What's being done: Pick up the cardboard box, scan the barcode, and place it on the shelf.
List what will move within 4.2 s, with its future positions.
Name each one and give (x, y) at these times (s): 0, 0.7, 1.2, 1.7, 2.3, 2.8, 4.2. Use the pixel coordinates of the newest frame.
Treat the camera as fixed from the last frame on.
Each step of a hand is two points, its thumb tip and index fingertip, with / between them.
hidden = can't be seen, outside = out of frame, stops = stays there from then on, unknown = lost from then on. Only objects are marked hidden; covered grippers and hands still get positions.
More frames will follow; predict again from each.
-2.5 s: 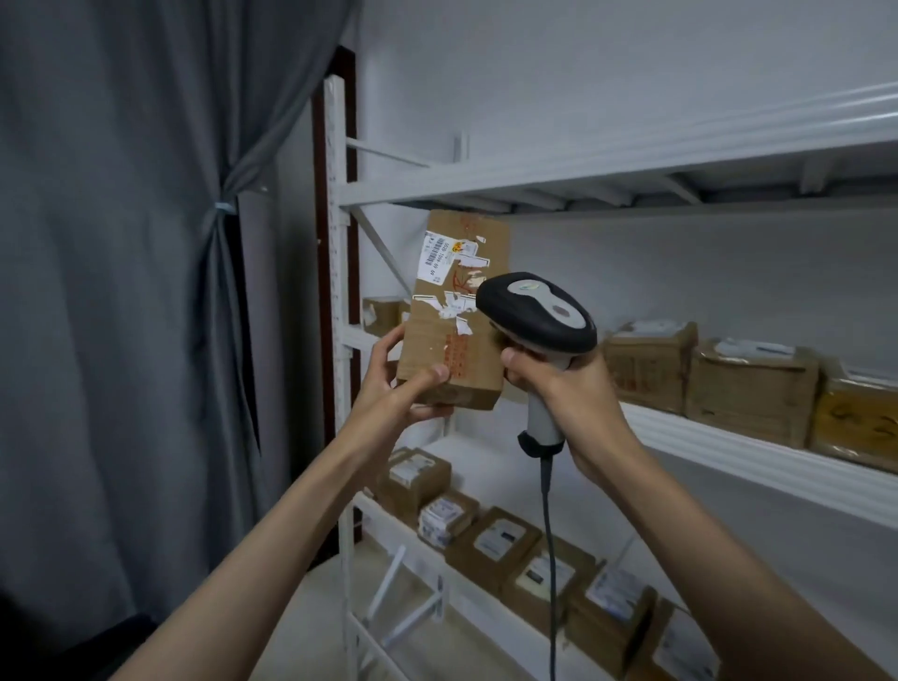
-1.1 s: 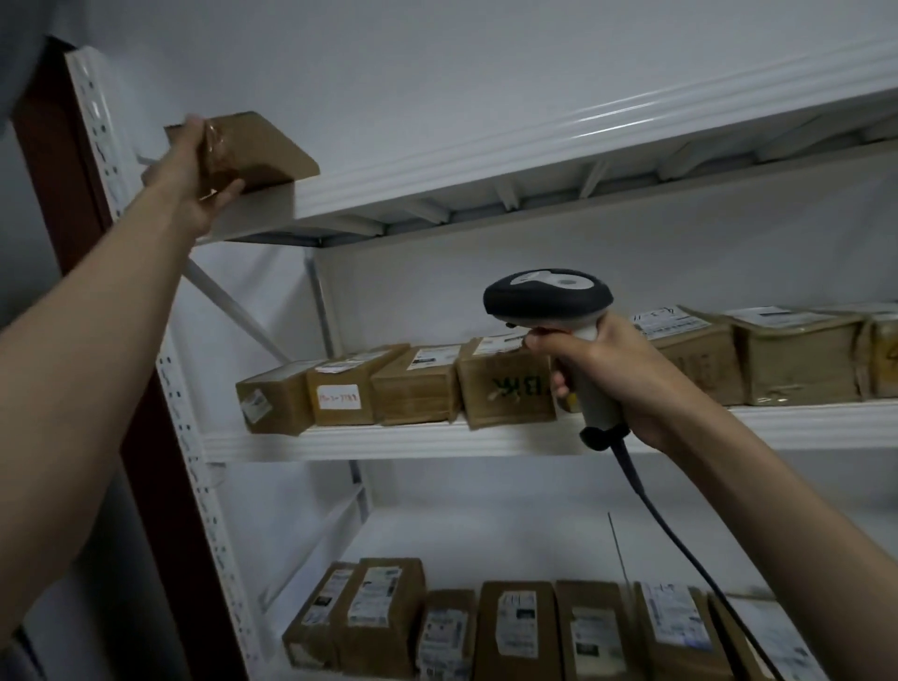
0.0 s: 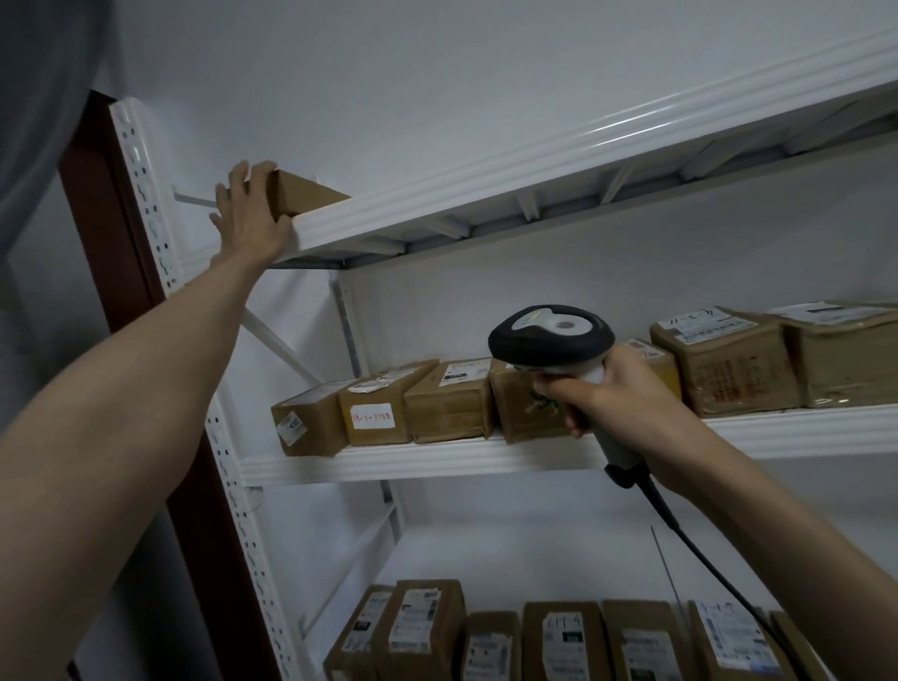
handheld barcode scanner: (564, 359) (565, 362) (656, 357) outside hidden hidden hidden
flat cardboard box with torn labels: (292, 197) (276, 203) (268, 206) hidden hidden hidden hidden
left hand: (281, 222)/(272, 174) (294, 202)/(275, 176) (412, 216)/(402, 205) outside unknown
right hand: (537, 382)/(537, 370) (540, 385)/(538, 369) (630, 381)/(626, 372) outside unknown

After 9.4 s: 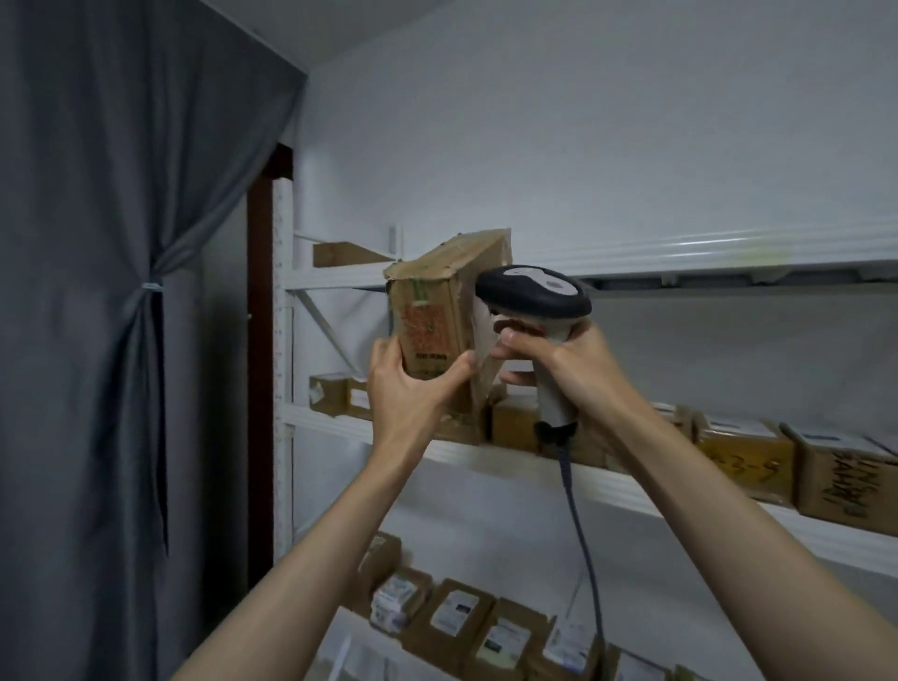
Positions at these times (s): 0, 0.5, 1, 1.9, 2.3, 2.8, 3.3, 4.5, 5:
handheld barcode scanner: (540, 315) (487, 311) (527, 326) (505, 352) (497, 361) (487, 361) (488, 365) outside hidden
cardboard box with red print: (449, 316) (383, 243) (404, 237) (402, 238) (379, 242) (363, 248) (358, 251) hidden hidden
left hand: (476, 350)/(440, 330) (385, 249)/(378, 260) (407, 211)/(412, 229) (429, 252)/(437, 221) (401, 252)/(403, 231) (383, 250)/(384, 240) (379, 254)/(376, 239) outside unknown
right hand: (502, 337)/(504, 316) (462, 323)/(464, 320) (500, 337)/(504, 335) (480, 359)/(485, 362) (475, 367)/(479, 373) (466, 366)/(473, 366) (466, 371)/(473, 370) outside unknown

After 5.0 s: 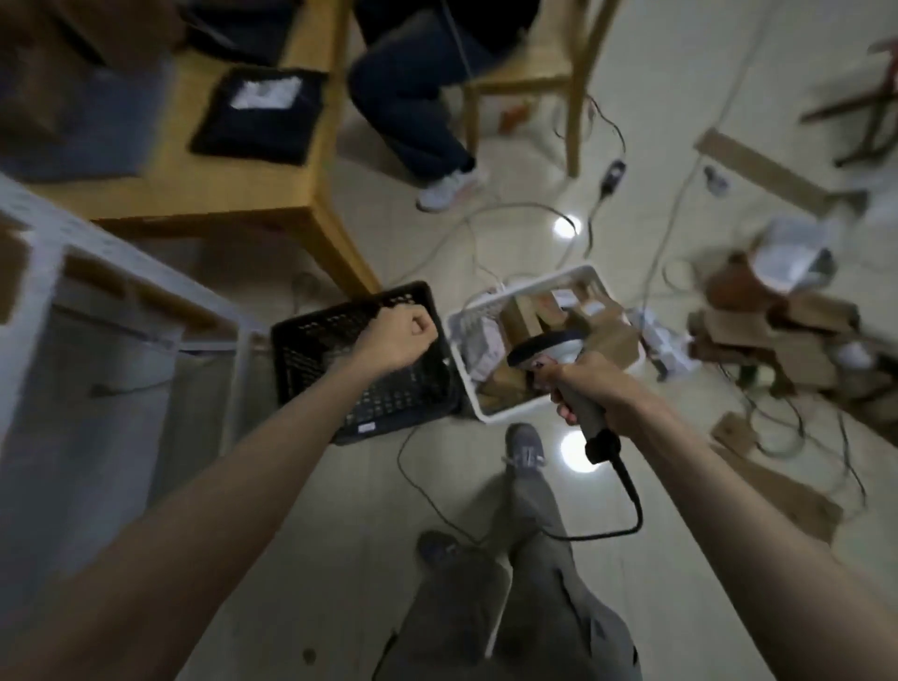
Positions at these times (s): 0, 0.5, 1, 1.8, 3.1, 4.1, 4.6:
handheld barcode scanner: (556, 362) (616, 382) (610, 388) (544, 345) hidden hidden hidden
small cardboard box labeled 4-3-2: hidden (570, 349) (564, 354) (472, 347) hidden hidden hidden
left hand: (433, 330)/(433, 346) (551, 367)/(545, 367) (578, 371)/(545, 358) (483, 361)/(450, 351) outside unknown
right hand: (540, 379)/(549, 390) (601, 387)/(602, 395) (598, 391)/(598, 397) (527, 356)/(526, 362) unknown

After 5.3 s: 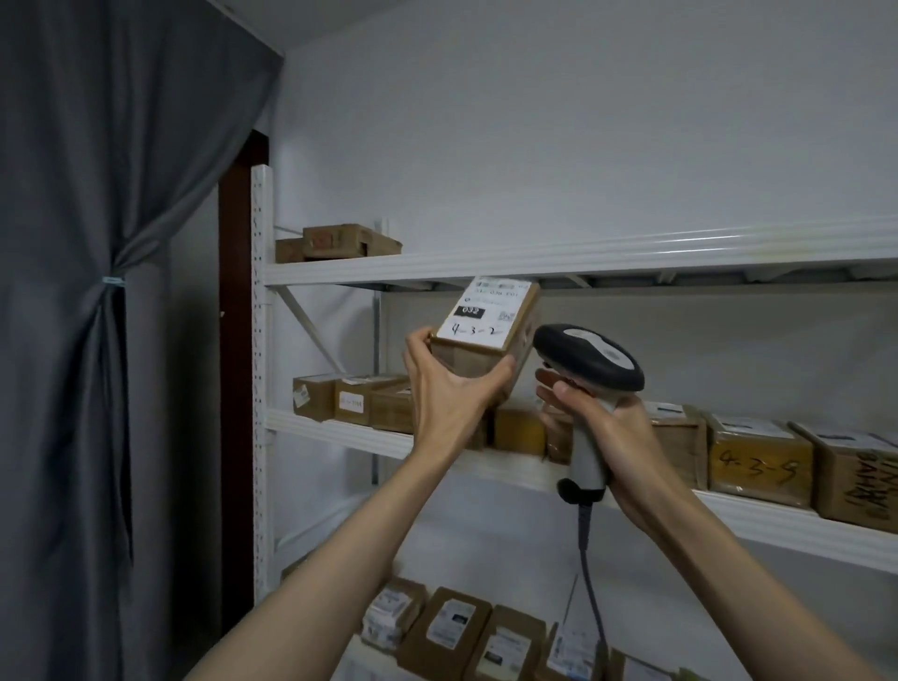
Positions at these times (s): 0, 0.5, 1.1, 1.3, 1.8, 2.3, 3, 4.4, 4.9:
handheld barcode scanner: (588, 381) (538, 361) (523, 358) (528, 355) (527, 357) (555, 367) (713, 486) hidden hidden
small cardboard box labeled 4-3-2: (485, 331) (419, 233) (415, 228) (413, 230) (401, 236) (396, 241) (419, 260) hidden hidden
left hand: (513, 365)/(446, 328) (434, 227)/(383, 222) (424, 210)/(377, 207) (423, 221)/(379, 206) (414, 240)/(404, 233) (415, 244)/(403, 227) (552, 400)/(554, 396) unknown
right hand: (558, 392)/(563, 358) (512, 375)/(513, 362) (500, 371)/(497, 367) (504, 368)/(501, 363) (505, 366)/(502, 363) (532, 375)/(527, 371) (674, 486)/(671, 487) unknown

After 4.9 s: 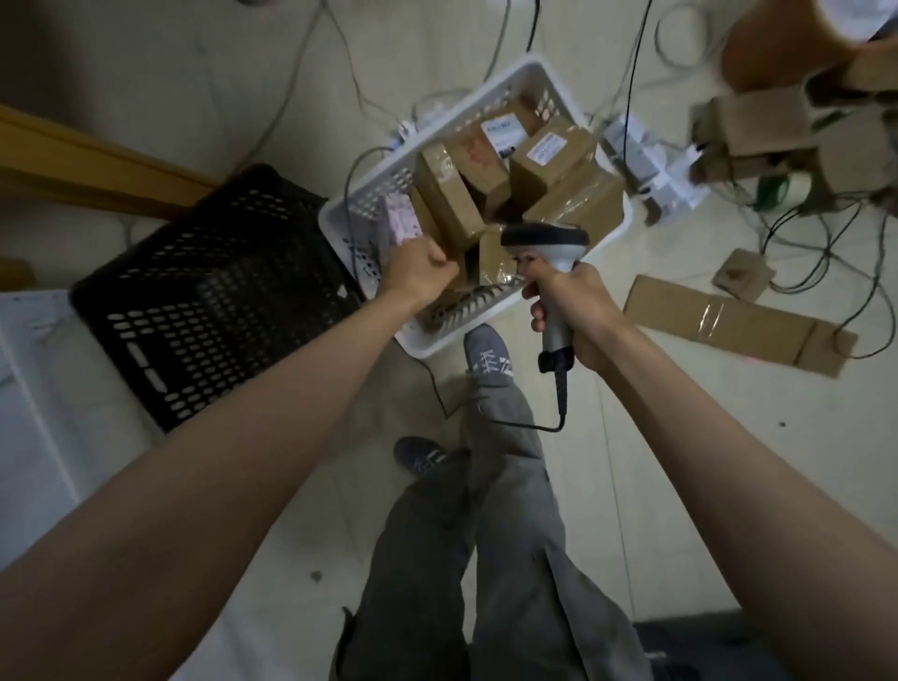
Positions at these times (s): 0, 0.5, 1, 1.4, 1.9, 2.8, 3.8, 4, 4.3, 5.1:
handheld barcode scanner: (550, 257) (529, 249) (523, 261) (495, 299) (227, 548) hidden hidden hidden hidden hidden
cardboard box with yellow label marked 2-3-2: (449, 194) (449, 194) (438, 207) (423, 252) (232, 407) outside hidden hidden hidden hidden
left hand: (453, 261)/(448, 262) (487, 215)/(437, 214) (469, 223)/(426, 222) (426, 281)/(406, 280) (198, 493)/(195, 485) outside unknown
right hand: (524, 267)/(523, 274) (509, 253)/(508, 259) (502, 267)/(501, 274) (472, 307)/(472, 313) (208, 575)/(219, 575) unknown

